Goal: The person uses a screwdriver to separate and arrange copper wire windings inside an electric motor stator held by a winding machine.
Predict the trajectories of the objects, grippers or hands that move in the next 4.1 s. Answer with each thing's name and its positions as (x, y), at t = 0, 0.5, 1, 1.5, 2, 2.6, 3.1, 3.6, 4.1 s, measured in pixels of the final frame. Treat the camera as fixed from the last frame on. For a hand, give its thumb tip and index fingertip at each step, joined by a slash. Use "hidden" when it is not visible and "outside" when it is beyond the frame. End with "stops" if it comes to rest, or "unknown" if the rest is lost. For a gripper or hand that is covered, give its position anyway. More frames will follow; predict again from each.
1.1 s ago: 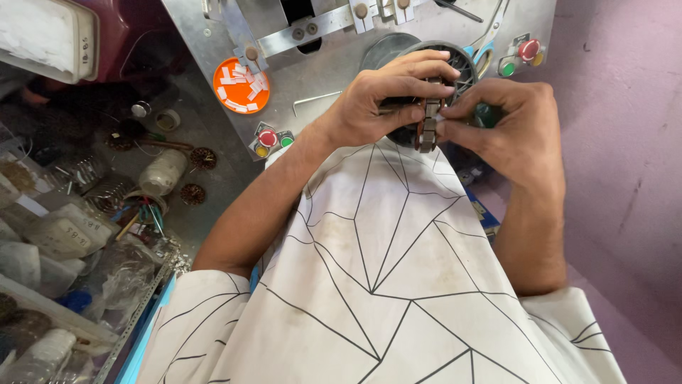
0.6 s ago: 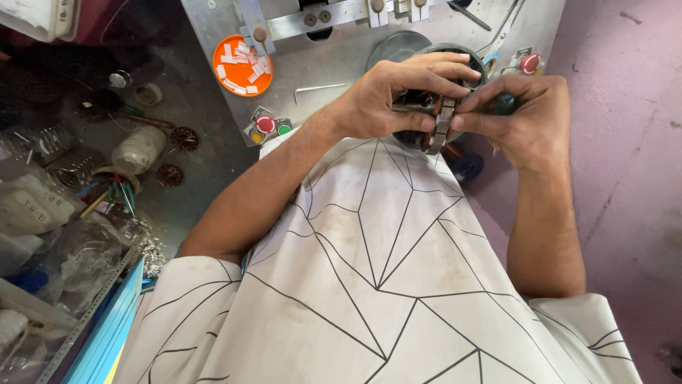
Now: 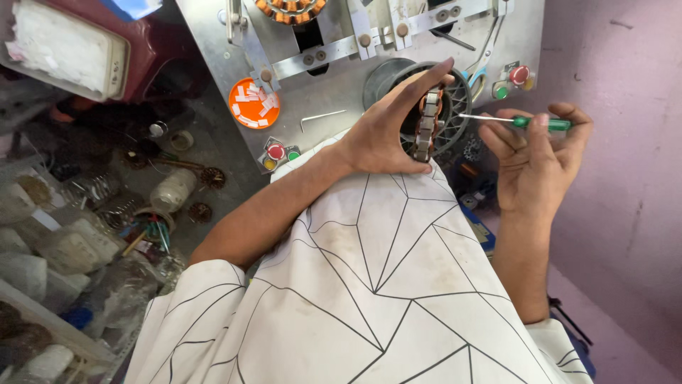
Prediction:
green-handled screwdriver: (524, 123) (498, 166) (495, 134) (512, 121) (485, 149) (540, 144) (545, 135) (505, 159) (462, 186)
copper-wound stator with shaft: (427, 124) (445, 116) (441, 119) (442, 125) (449, 126) (455, 117) stops
small white insulation strip: hidden hidden hidden hidden hidden hidden hidden (405, 160) (427, 167)
small white insulation strip: hidden (452, 113) (448, 116) (461, 120) (468, 123) hidden hidden hidden hidden
left hand: (428, 171)/(445, 65) (427, 129)/(450, 91) (423, 133)/(445, 101) (430, 133)/(449, 110) (438, 128)/(455, 98) (276, 113)/(269, 102) (276, 113)/(273, 107) (392, 161)/(390, 149) (417, 165)/(424, 158)
right hand: (538, 113)/(562, 103) (468, 147)/(526, 171) (466, 127)/(523, 131) (477, 123)/(553, 106) (469, 138)/(513, 145) (542, 131)/(572, 123) (542, 119)/(565, 100) (414, 170)/(418, 163) (433, 168)/(442, 162)

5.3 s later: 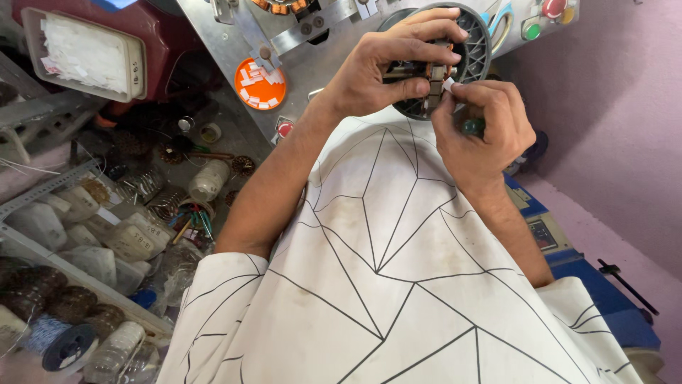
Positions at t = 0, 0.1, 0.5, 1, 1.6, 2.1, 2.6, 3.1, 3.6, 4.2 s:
green-handled screwdriver: (472, 127) (472, 127) (469, 124) (483, 95) (497, 76) (511, 81) (543, 97) (522, 122) (528, 82) (566, 64)
copper-wound stator with shaft: (438, 75) (437, 75) (438, 79) (431, 89) (433, 96) (430, 83) (444, 72) (452, 67) (453, 75) (454, 78)
left hand: (430, 97)/(450, 62) (431, 98)/(451, 63) (426, 97)/(451, 65) (430, 93)/(448, 66) (422, 113)/(452, 63) (429, 140)/(446, 23) (451, 119)/(451, 17) (445, 112)/(464, 23) (443, 88)/(470, 44) (446, 82)/(471, 48)
right hand: (448, 92)/(459, 93) (448, 93)/(460, 93) (450, 92)/(457, 88) (448, 93)/(455, 85) (446, 89)/(457, 83) (499, 72)/(547, 21) (508, 92)/(603, 90) (496, 102)/(554, 134) (497, 79)/(568, 85) (515, 64)/(602, 55)

